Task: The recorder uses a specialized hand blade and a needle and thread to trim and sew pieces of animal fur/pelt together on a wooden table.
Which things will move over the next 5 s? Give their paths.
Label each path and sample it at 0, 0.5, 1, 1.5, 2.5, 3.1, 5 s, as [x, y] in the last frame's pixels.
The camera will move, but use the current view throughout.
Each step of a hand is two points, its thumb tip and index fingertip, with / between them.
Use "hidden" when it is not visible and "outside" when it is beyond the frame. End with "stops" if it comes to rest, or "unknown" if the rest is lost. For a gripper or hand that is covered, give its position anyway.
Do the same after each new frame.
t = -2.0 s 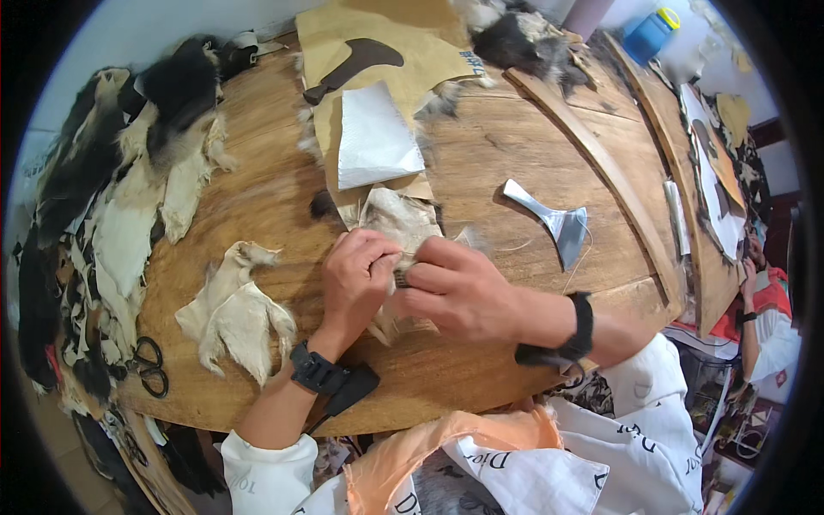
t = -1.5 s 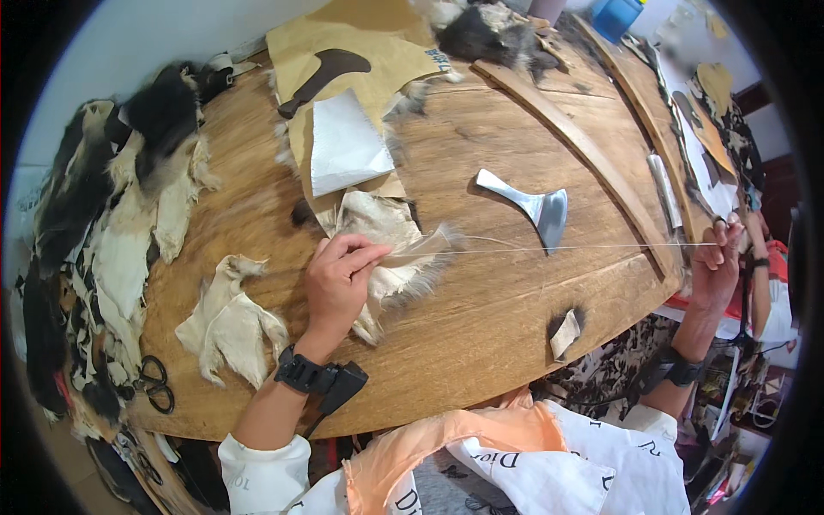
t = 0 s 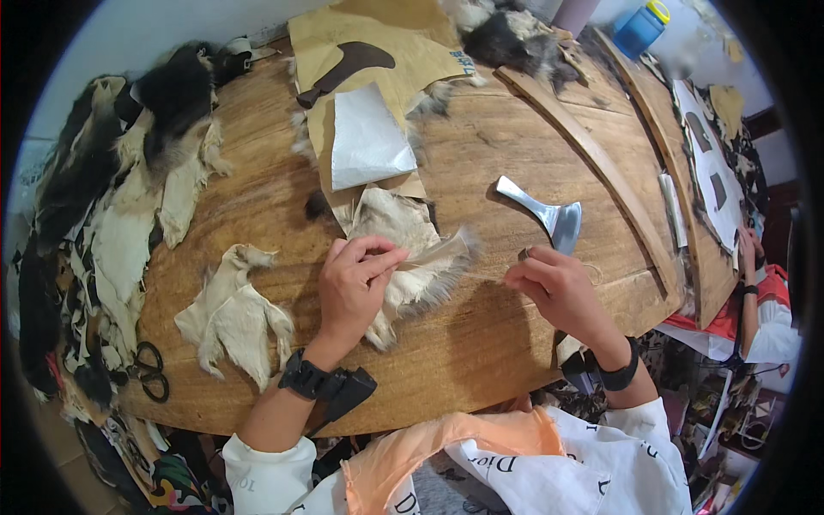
needle and white thread: [500, 281] [482, 349] [433, 270] [456, 283] [470, 309] [419, 299] [672, 220]
long stitched fur panel: [399, 229] [400, 229] [403, 228] [400, 227] [397, 230] [397, 232] [453, 253]
left hand: [394, 263]/[404, 251] [393, 266]/[405, 252] [408, 276]/[410, 260] [394, 254]/[392, 247] [386, 248]/[379, 246] [397, 276]/[394, 261] [370, 207]/[367, 216]
right hand: [523, 277]/[518, 272] [501, 354]/[495, 354] [436, 292]/[428, 289] [444, 282]/[438, 277] [483, 325]/[477, 318] [432, 303]/[421, 297] [672, 204]/[673, 206]

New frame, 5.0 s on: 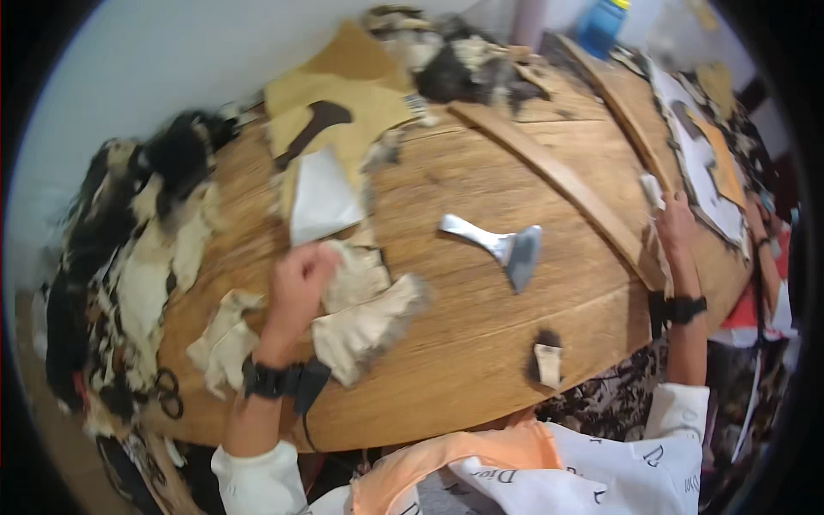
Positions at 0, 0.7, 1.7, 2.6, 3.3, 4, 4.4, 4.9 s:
silver fan-shaped hand blade: [502, 245] [495, 238] [371, 424] [355, 323] [358, 314] [363, 305] [355, 304] [359, 298]
tan paper pattern with white back: [328, 152] [324, 193] [317, 191] [326, 184] stops
left hand: [330, 256]/[332, 263] [346, 331]/[363, 314] [411, 376]/[416, 343] [379, 311]/[379, 312] [388, 305]/[380, 307] [385, 294]/[383, 296] [350, 297]/[361, 284] [320, 366]/[308, 339]
right hand: [660, 203]/[661, 206] [498, 248]/[496, 221] [391, 413]/[376, 394] [407, 284]/[408, 278] [414, 303]/[412, 302] [567, 369]/[574, 349] [420, 328]/[420, 304] [338, 322]/[337, 302]

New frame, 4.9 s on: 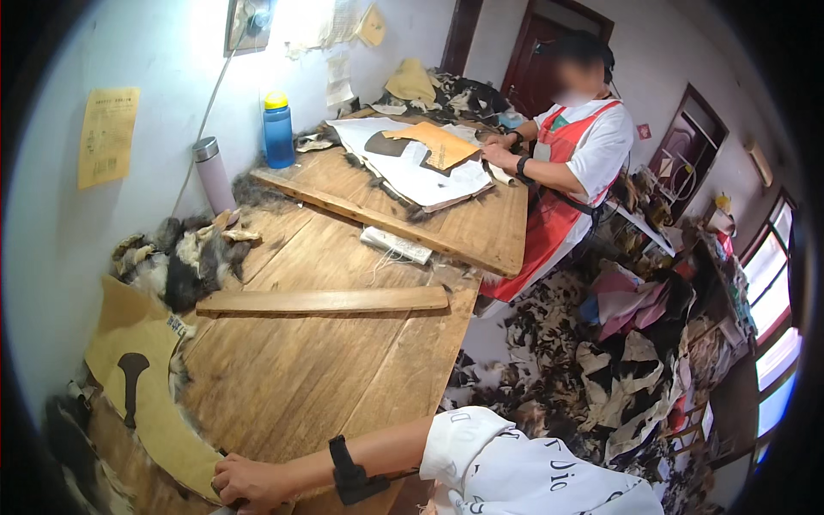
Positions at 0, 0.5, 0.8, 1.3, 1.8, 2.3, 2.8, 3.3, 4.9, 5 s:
silver fan-shaped hand blade: [242, 489] [233, 480] [227, 473] [249, 496] [270, 501] [267, 499] [327, 374] [192, 367] [234, 497] [234, 495]
left hand: outside [262, 489]/[254, 476] outside/[224, 514] [242, 514]/[238, 510] outside outside outside/[266, 500] outside outside outside
right hand: outside/[234, 503] [205, 406]/[208, 418] [215, 467]/[214, 478] [241, 501]/[243, 502] [266, 512]/[263, 513] [269, 514]/[267, 513] [330, 388]/[331, 378] [173, 349]/[173, 378] [261, 507]/[262, 508] [261, 506]/[263, 507]

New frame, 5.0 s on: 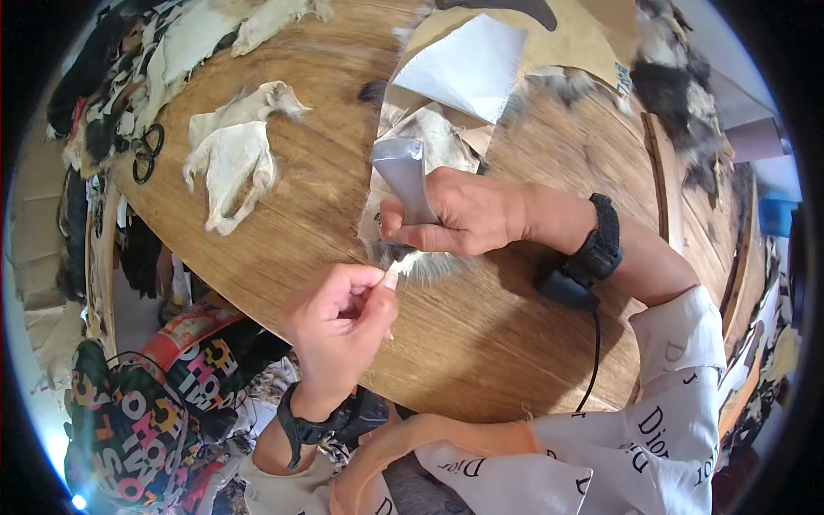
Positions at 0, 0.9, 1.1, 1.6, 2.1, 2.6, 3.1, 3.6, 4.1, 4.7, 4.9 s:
silver fan-shaped hand blade: [411, 193] [520, 126] [555, 181] [610, 224] [604, 251] stops
tan paper pattern with white back: [470, 58] [470, 58] [470, 58] [470, 58] [470, 58] [470, 58] [470, 58] [470, 58] [491, 36] [462, 85] [457, 86]
cream pelt piece with curved tail: [232, 165] [232, 165] [232, 165] [231, 168] [220, 208] [331, 305] [421, 314] [406, 292] [403, 284] [406, 313] [405, 312]
left hand: [384, 285]/[380, 282] [289, 285]/[271, 235] [396, 277]/[380, 199] [241, 171]/[242, 149] [244, 190]/[241, 185] [320, 245]/[327, 240] [381, 262]/[371, 262] [357, 224]/[344, 219] [436, 75]/[440, 68] [379, 230]/[412, 237] [367, 247]/[399, 254]
right hand: [403, 242]/[399, 236] [504, 184]/[490, 173] [562, 199]/[561, 178] [606, 233]/[618, 212] [425, 239]/[433, 177] [394, 273]/[402, 268] [476, 279]/[485, 279] [463, 252]/[482, 258] [459, 254]/[480, 261] [459, 249]/[481, 252] [479, 241]/[495, 238]

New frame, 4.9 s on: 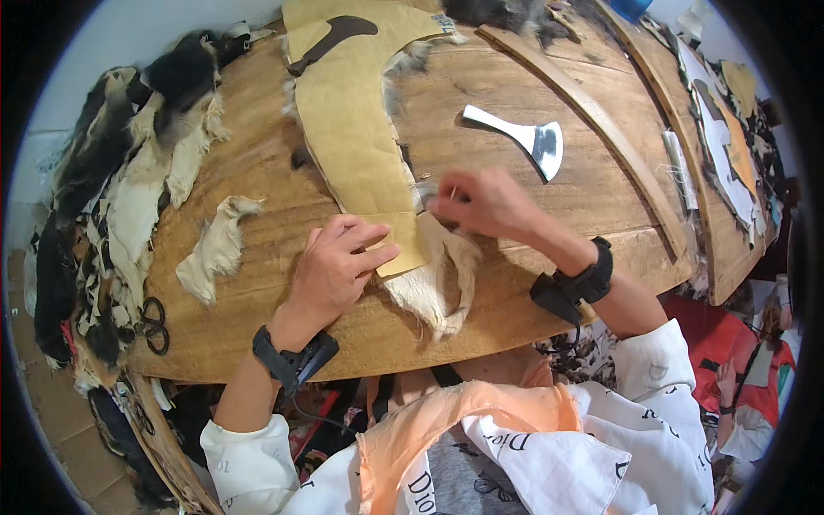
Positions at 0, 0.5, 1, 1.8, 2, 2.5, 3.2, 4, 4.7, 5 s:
silver fan-shaped hand blade: [525, 135] [525, 136] [434, 147] [417, 133] stops
tan paper pattern with white back: [342, 109] [346, 112] [340, 91] [344, 82] stops
needle and white thread: [669, 174] [669, 174] hidden hidden hidden hidden [665, 178] [681, 206] [396, 217] [397, 215]
cream pelt piece with curved tail: [429, 288] [429, 288] [429, 288] [422, 273] [425, 274] [413, 274] [399, 269] [388, 272] [413, 270] [414, 267]
left hand: [369, 265]/[393, 251] [367, 265]/[396, 250] [313, 122]/[307, 132] [390, 248]/[380, 233] [391, 249]/[380, 230] [376, 247]/[377, 235] [358, 244]/[355, 232] [347, 253]/[345, 243] [382, 248]/[383, 237] [383, 245]/[384, 236]
right hand: [440, 201]/[450, 192] [508, 139]/[508, 118] [439, 154]/[409, 128] [406, 212]/[396, 200] [413, 230]/[402, 217] [414, 234]/[410, 225] [691, 184]/[691, 181] [704, 199]/[700, 201] [404, 215]/[404, 212] [409, 212]/[407, 208]

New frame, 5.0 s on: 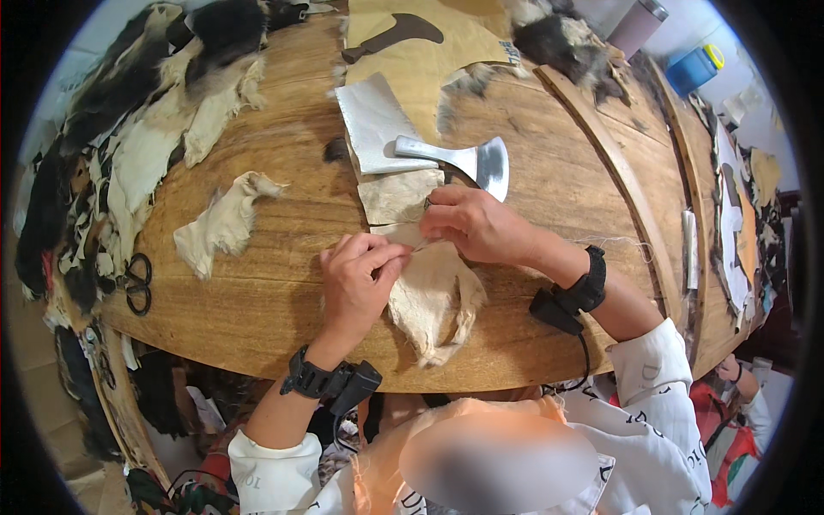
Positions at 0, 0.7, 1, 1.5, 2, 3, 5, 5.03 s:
needle and white thread: [427, 239] [410, 254] [517, 234] [522, 237] [589, 229] [488, 255] [442, 246] [443, 246]
cream pelt piece with curved tail: [427, 291] [422, 302] [423, 308] [425, 304] [435, 288] [433, 297] stops
left hand: [399, 261]/[403, 253] [378, 261]/[395, 251] [383, 257]/[394, 247] [393, 246]/[399, 239] [405, 259]/[417, 245] [409, 262]/[412, 248] [408, 248]/[406, 243] [408, 247]/[405, 243]
right hand: [435, 235]/[434, 231] [419, 259]/[415, 229] [416, 267]/[397, 235] [435, 282]/[422, 268] [709, 194]/[700, 186] [505, 262]/[513, 250] [452, 265]/[448, 259] [452, 265]/[448, 259]

